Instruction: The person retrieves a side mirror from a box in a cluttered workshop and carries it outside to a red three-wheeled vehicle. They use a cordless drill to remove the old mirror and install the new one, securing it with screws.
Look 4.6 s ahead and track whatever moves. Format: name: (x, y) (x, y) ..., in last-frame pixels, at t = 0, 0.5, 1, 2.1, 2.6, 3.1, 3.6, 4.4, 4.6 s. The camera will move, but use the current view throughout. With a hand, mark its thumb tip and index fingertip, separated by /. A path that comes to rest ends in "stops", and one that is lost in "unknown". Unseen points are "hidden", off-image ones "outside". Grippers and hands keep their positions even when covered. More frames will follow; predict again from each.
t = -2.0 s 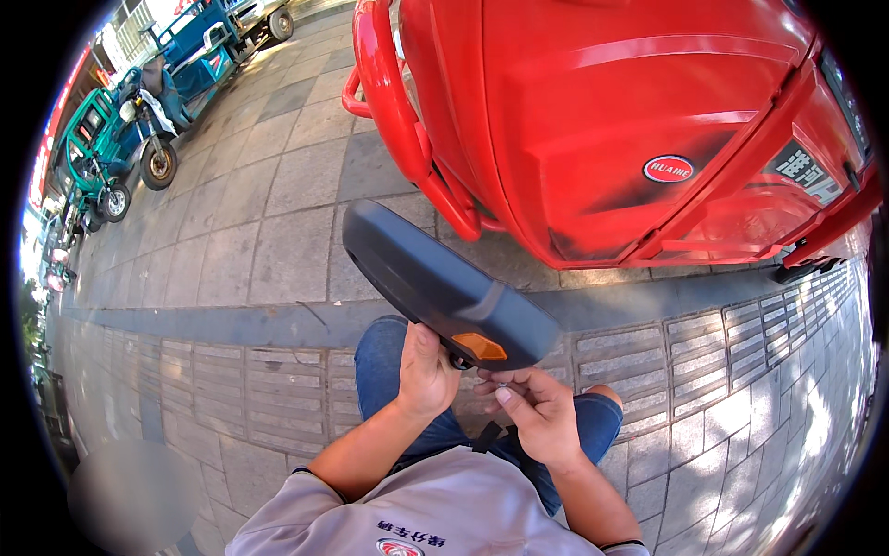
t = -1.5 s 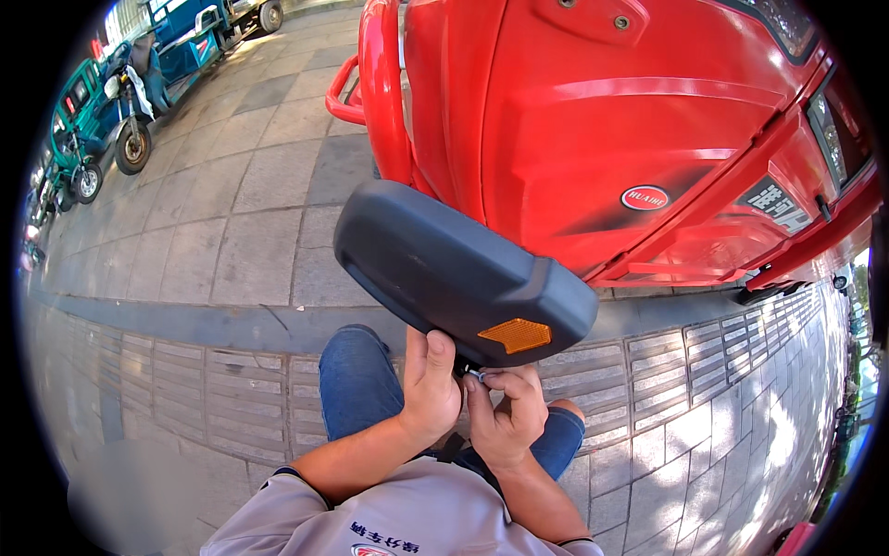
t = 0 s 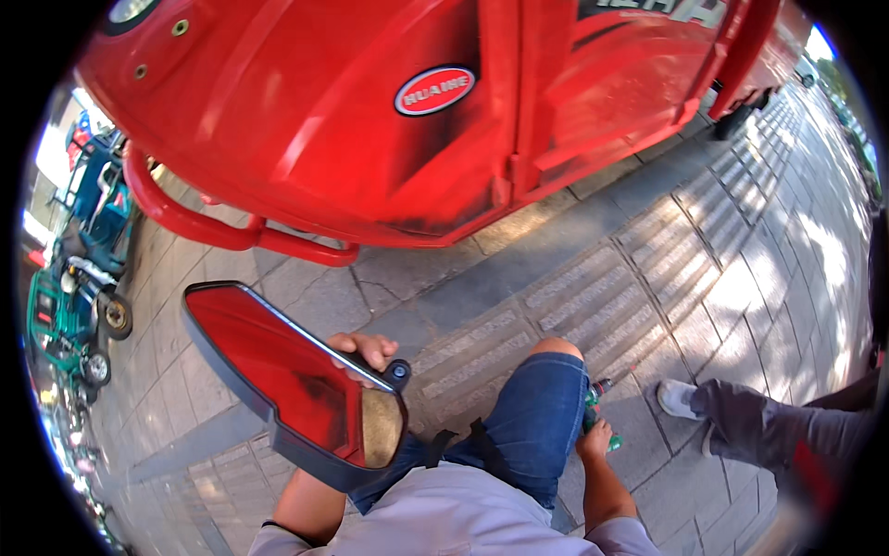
black side mirror with orange reflector: (299, 382) (274, 397) (260, 368) (295, 421) (213, 382) (103, 263) outside outside outside
green cordless drill: (596, 414) (605, 408) hidden outside (320, 537) hidden hidden hidden hidden
small silver screw: (399, 371) (353, 345) (307, 283) hidden hidden hidden hidden hidden hidden
left hand: (337, 372)/(348, 347) (295, 365)/(302, 344) (263, 335)/(263, 292) (323, 364)/(301, 325) (233, 322)/(230, 280) (75, 280)/(82, 198) (256, 516)/(275, 454) (236, 522)/(259, 498) (181, 497)/(228, 492)
right hand: (584, 434)/(599, 423) (602, 407)/(625, 397) (589, 443)/(587, 401) (487, 484)/(482, 427) (459, 480)/(458, 438) unknown

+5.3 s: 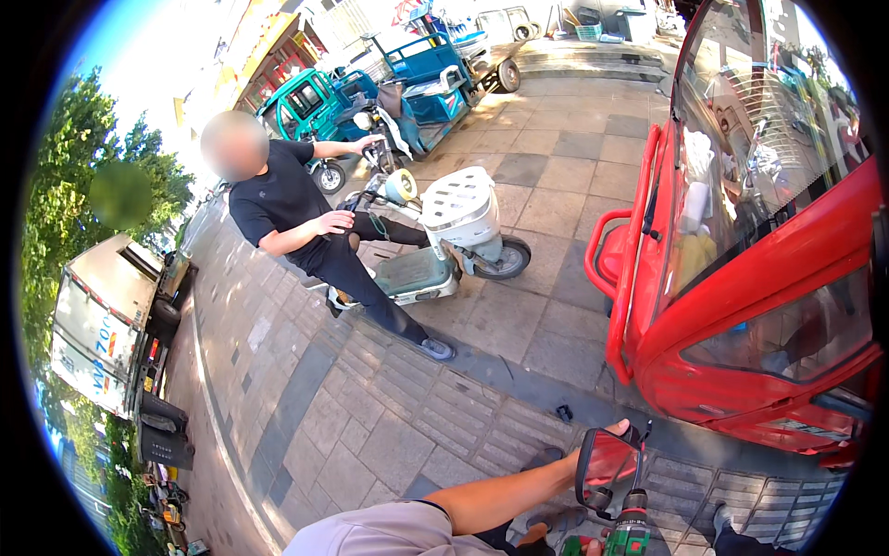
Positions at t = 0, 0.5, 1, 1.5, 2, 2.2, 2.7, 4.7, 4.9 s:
black side mirror with orange reflector: (608, 467) (604, 425) (610, 417) (615, 429) (645, 417) (654, 411) (661, 401) (638, 353) (638, 353)
green cordless drill: (625, 534) (633, 524) (640, 524) (633, 537) (639, 499) (645, 487) (650, 482) outside outside
left hand: (625, 427)/(640, 442) (625, 379)/(655, 416) (632, 379)/(661, 418) (637, 392)/(664, 431) (673, 361)/(677, 393) (683, 350)/(683, 371) (688, 344)/(688, 360) (620, 401)/(625, 409) (613, 467)/(605, 468)
right hand: (591, 542)/(618, 533) (614, 527)/(650, 507) (621, 532)/(664, 508) (615, 545)/(654, 523) (619, 498)/(634, 492) (626, 481)/(635, 477) (631, 472)/(640, 469) (583, 554)/(587, 555) (590, 545)/(599, 547)

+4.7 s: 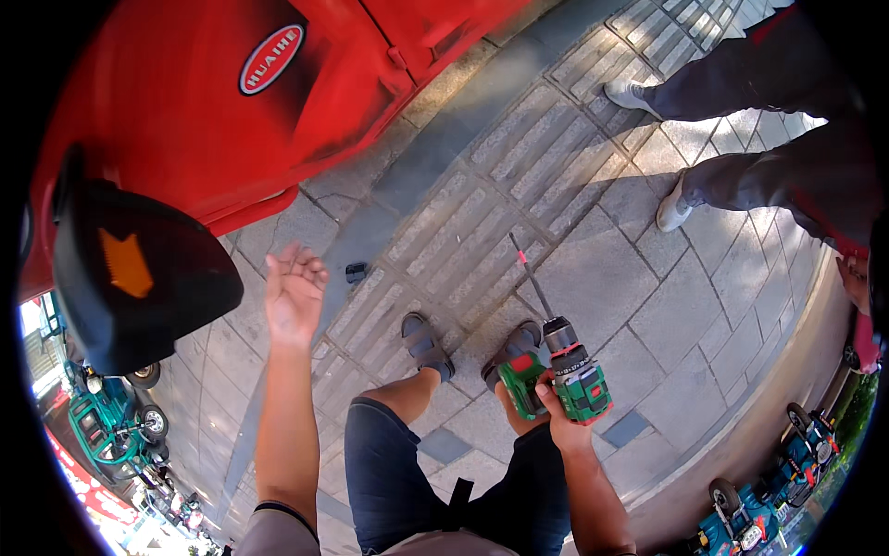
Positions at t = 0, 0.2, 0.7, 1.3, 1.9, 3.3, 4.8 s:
green cordless drill: (572, 378) (575, 349) (569, 334) (518, 304) (552, 309) (526, 315) (539, 344)
small silver screw: hidden (460, 237) (435, 233) (377, 224) (371, 110) hidden (462, 167)
left hand: (275, 258)/(301, 245) (443, 241)/(441, 253) (459, 241)/(449, 243) (366, 229)/(376, 224) (372, 113)/(380, 112) (410, 192)/(412, 195) (367, 285)/(413, 259)
right hand: (540, 387)/(548, 380) (540, 349)/(553, 329) (530, 336)/(541, 321) (494, 324)/(499, 314) (524, 324)/(537, 302) (496, 334)/(507, 318) (514, 359)/(505, 326)

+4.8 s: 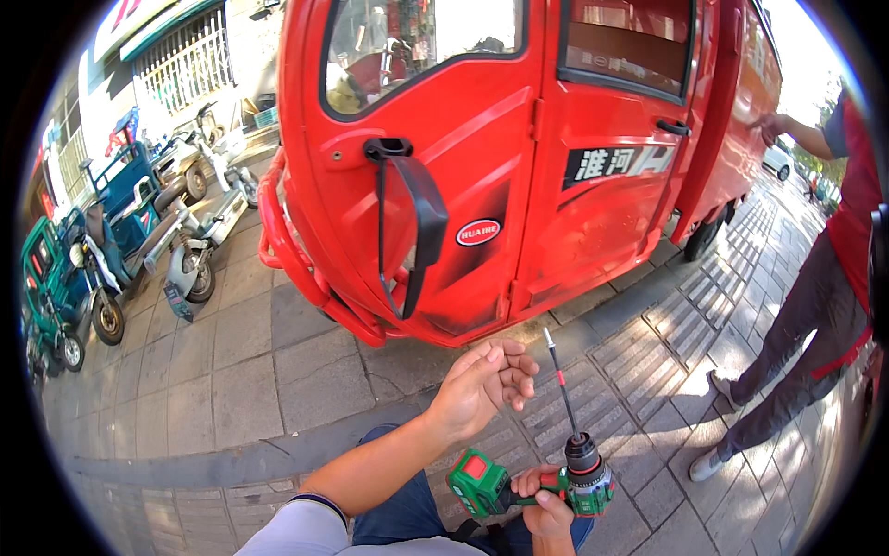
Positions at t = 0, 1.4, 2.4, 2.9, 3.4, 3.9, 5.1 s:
black side mirror with orange reflector: (413, 229) (385, 133) (430, 155) (495, 156) (540, 147) (512, 146) (498, 132)
green cordless drill: (567, 484) (483, 428) (435, 368) (484, 344) (494, 326) (477, 329) (476, 341)
small silver screw: (549, 338) (397, 246) hidden hidden hidden hidden hidden
left hand: (493, 347)/(522, 351) (387, 94)/(361, 11) (399, 81)/(390, 10) (456, 53)/(433, 11) (473, 36)/(480, 32) (443, 38)/(453, 28) (419, 12)/(441, 16)
right hand: (540, 496)/(540, 465) (440, 442)/(451, 404) (381, 371)/(416, 343) (433, 355)/(475, 319) (448, 347)/(481, 317) (432, 354)/(459, 325) (431, 348)/(455, 324)

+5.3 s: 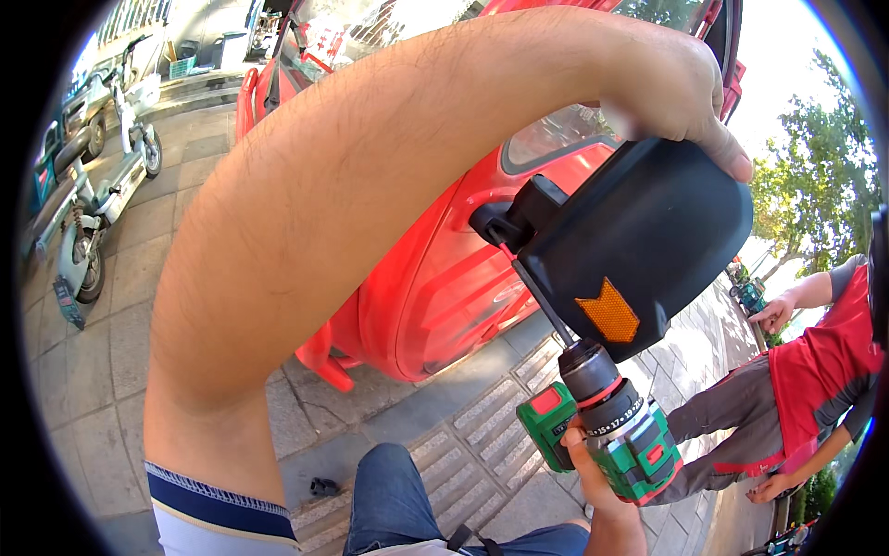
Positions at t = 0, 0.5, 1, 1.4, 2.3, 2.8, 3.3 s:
black side mirror with orange reflector: (636, 243) (608, 224) (575, 198) (482, 153) (460, 174) (417, 164) (468, 190)
green cordless drill: (621, 438) (590, 430) (608, 450) (600, 447) (588, 401) (607, 376) (610, 397)
left hand: (745, 183)/(684, 139) (527, 184)/(562, 102) (488, 258)/(544, 157) (456, 213)/(497, 167) (450, 223)/(490, 180) (410, 200)/(423, 155) (463, 220)/(487, 189)
right hand: (561, 436)/(573, 422) (563, 473)/(589, 412) (584, 478)/(594, 454) (585, 474)/(607, 428) (578, 434)/(595, 382) (602, 416)/(611, 375) (607, 413)/(622, 367)

